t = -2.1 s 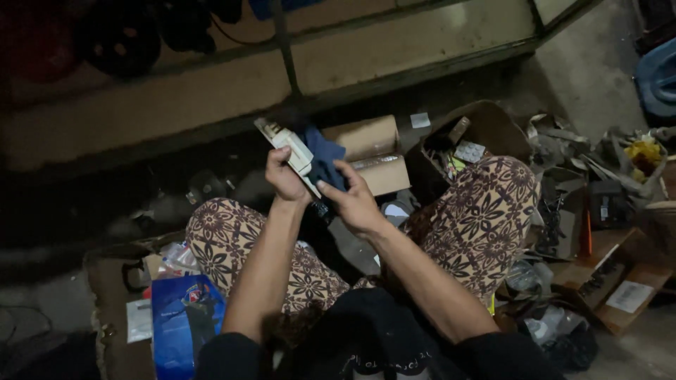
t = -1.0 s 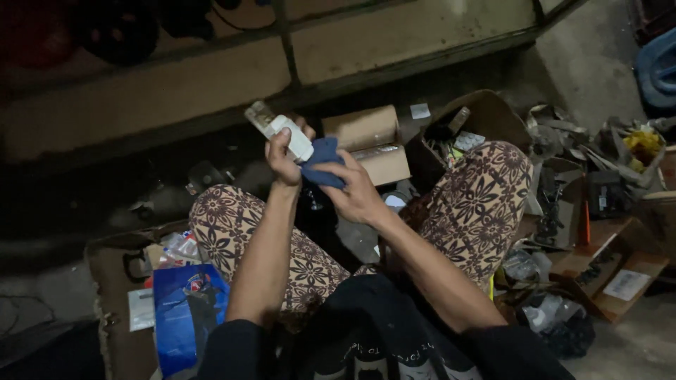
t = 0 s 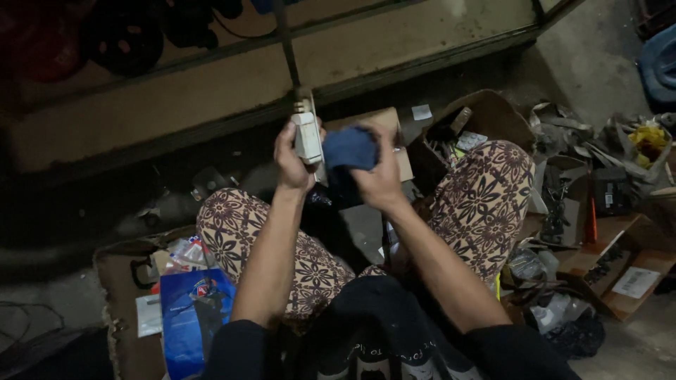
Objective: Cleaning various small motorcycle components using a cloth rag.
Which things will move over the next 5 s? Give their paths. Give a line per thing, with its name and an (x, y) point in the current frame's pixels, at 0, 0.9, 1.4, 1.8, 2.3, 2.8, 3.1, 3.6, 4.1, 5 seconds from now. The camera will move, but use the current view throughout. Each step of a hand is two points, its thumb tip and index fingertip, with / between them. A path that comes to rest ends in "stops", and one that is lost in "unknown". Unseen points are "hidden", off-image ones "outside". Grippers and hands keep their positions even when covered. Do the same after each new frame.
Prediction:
white rectangular part with metal end: (307, 134) (344, 143) (345, 159) (345, 164) (342, 138) (341, 162) (333, 147) (306, 138) (318, 140) (466, 11)
blue cloth rag: (349, 158) (374, 132) (374, 125) (367, 134) (391, 127) (360, 110) (373, 107) (346, 183) (338, 140) (319, 175)
left hand: (288, 125)/(309, 117) (347, 150)/(339, 117) (356, 164)/(332, 137) (359, 170)/(337, 141) (353, 152)/(340, 129) (330, 131)/(352, 139) (308, 129)/(341, 134) (284, 128)/(311, 132) (293, 130)/(322, 126) (288, 127)/(294, 122)
right hand: (353, 158)/(366, 121) (360, 143)/(371, 122) (376, 139)/(379, 117) (372, 146)/(370, 126) (401, 114)/(401, 95) (346, 110)/(361, 102) (370, 109)/(377, 104) (369, 150)/(358, 151) (333, 181)/(345, 146) (480, 17)/(468, 17)

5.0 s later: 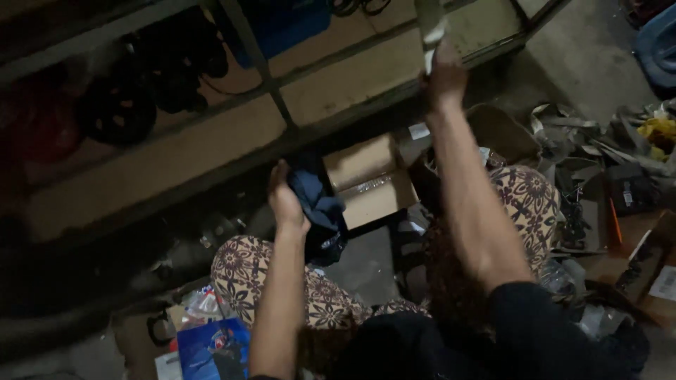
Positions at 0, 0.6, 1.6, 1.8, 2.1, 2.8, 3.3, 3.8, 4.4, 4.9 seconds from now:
white rectangular part with metal end: (433, 37) outside hidden hidden hidden hidden hidden hidden hidden hidden
blue cloth rag: (315, 206) (316, 197) (316, 196) (318, 190) (316, 187) (430, 168) (408, 194) (446, 203) (642, 285) (532, 255)
left hand: (280, 165)/(286, 159) (285, 165)/(286, 159) (290, 169)/(293, 162) (308, 177)/(293, 157) (304, 183)/(297, 158) (412, 167)/(416, 157) (380, 182)/(374, 175) (418, 193)/(421, 186) (436, 198)/(440, 194) (400, 209)/(403, 206)
right hand: (447, 40)/(436, 42) outside unknown

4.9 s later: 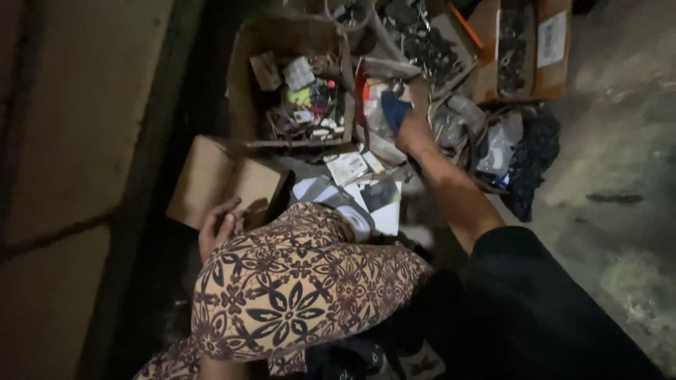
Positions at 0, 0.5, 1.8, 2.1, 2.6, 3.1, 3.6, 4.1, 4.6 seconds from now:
blue cloth rag: (394, 111) (393, 106) (45, 177) (26, 208) (27, 355) outside (37, 330) (58, 320) (15, 347)
headlight bulb with metal base: hidden hidden (56, 261) (64, 272) (78, 287) (92, 301) (88, 300) (94, 302) (109, 311)
left hand: (231, 213)/(235, 205) (224, 219)/(228, 211) (86, 280)/(105, 266) (93, 293)/(103, 277) (107, 303)/(92, 296) (104, 305)/(82, 302) (99, 307)/(74, 302) (103, 315)/(85, 302) (119, 314)/(109, 308)
right hand: (401, 130)/(409, 113) (395, 132)/(415, 100) outside (10, 219)/outside (85, 354)/(37, 360) outside (97, 318)/(28, 338) (76, 308)/(38, 313) (81, 350)/(44, 355)

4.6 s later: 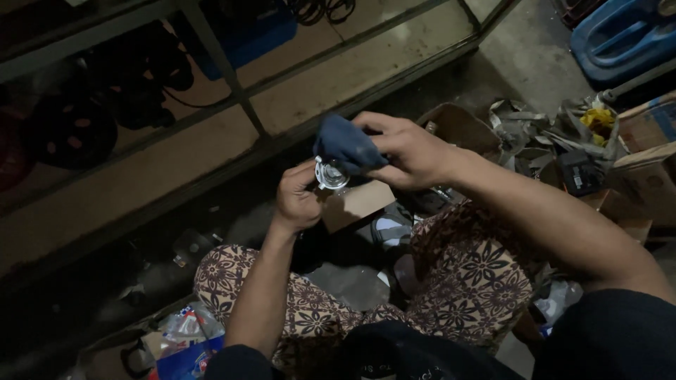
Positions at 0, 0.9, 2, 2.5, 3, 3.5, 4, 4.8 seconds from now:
blue cloth rag: (348, 145) (354, 147) (363, 114) (354, 162) (361, 160) (344, 144) (335, 150) (354, 158)
headlight bulb with metal base: (331, 174) (335, 168) (325, 156) (326, 163) (329, 162) (311, 153) (310, 149) (322, 156)
left hand: (328, 181)/(337, 172) (331, 176)/(356, 181) (333, 171)/(317, 174) (340, 172)/(323, 176) (339, 179)/(322, 148) (308, 169)/(300, 140) (319, 166)/(295, 144) (332, 170)/(307, 150)
right hand: (363, 175)/(352, 160) (354, 159)/(347, 141) (378, 119)/(361, 111) (352, 159)/(340, 149) (355, 156)/(346, 144) (360, 143)/(348, 140) (331, 162)/(332, 156) (349, 137)/(347, 126)

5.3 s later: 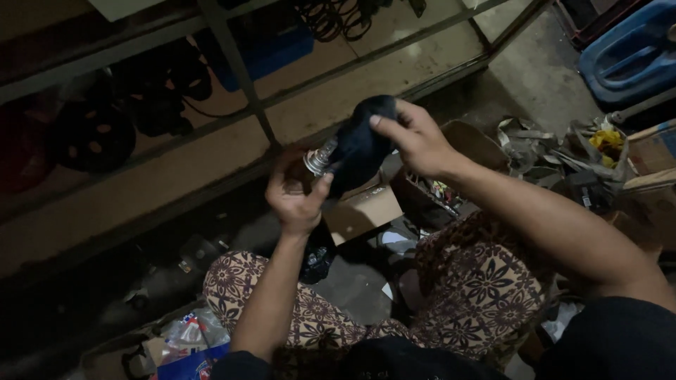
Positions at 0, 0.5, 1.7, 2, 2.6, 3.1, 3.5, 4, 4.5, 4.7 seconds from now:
blue cloth rag: (362, 142) (353, 147) (346, 145) (341, 147) (352, 139) (352, 149) (339, 149) (327, 150) (337, 146) (337, 152)
headlight bulb with metal base: (319, 159) (328, 164) (314, 162) (320, 160) (327, 164) (323, 159) (317, 159) (320, 164) (323, 169) (321, 173)
left hand: (327, 176)/(303, 154) (333, 181)/(312, 157) (298, 171)/(313, 155) (309, 173)/(314, 155) (318, 178)/(326, 160) (311, 168)/(322, 158) (316, 173)/(318, 152) (323, 174)/(327, 155) (308, 181)/(319, 158) (314, 182)/(321, 163)
right hand: (376, 121)/(366, 117) (353, 147)/(349, 135) (351, 157)/(348, 147) (342, 174)/(345, 157) (353, 165)/(348, 152) (358, 157)/(352, 145) (364, 148)/(350, 145) (349, 185)/(332, 165) (350, 167)/(337, 153) (345, 179)/(336, 157)

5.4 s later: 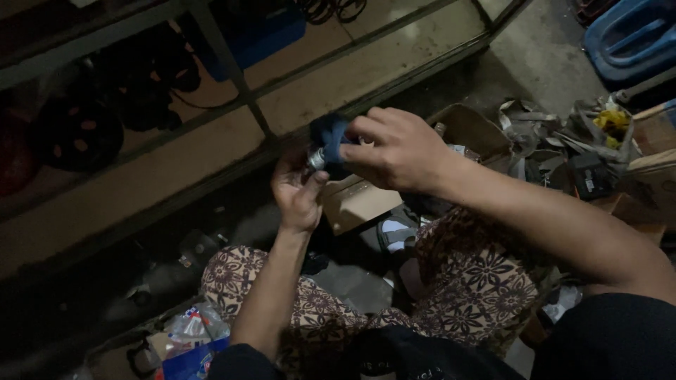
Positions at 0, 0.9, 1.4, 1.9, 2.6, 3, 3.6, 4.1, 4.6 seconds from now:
blue cloth rag: (334, 142) (343, 158) (350, 148) (337, 155) (342, 165) (337, 149) (355, 172) (326, 146) (324, 143)
headlight bulb with metal base: (318, 159) (325, 168) (322, 167) (319, 169) (324, 163) (315, 175) (324, 166) (307, 156) (311, 165)
left hand: (323, 173)/(305, 144) (330, 182)/(323, 149) (323, 185)/(316, 148) (322, 186)/(313, 150) (335, 172)/(316, 146) (335, 176)/(317, 153) (330, 178)/(320, 147) (296, 166)/(302, 140) (306, 178)/(301, 148)
right hand: (354, 166)/(343, 152) (355, 179)/(350, 153) (361, 159)/(350, 146) (339, 172)/(334, 156) (345, 163)/(340, 139) (353, 178)/(336, 154) (358, 161)/(349, 136) (344, 166)/(333, 151) (354, 167)/(330, 149)

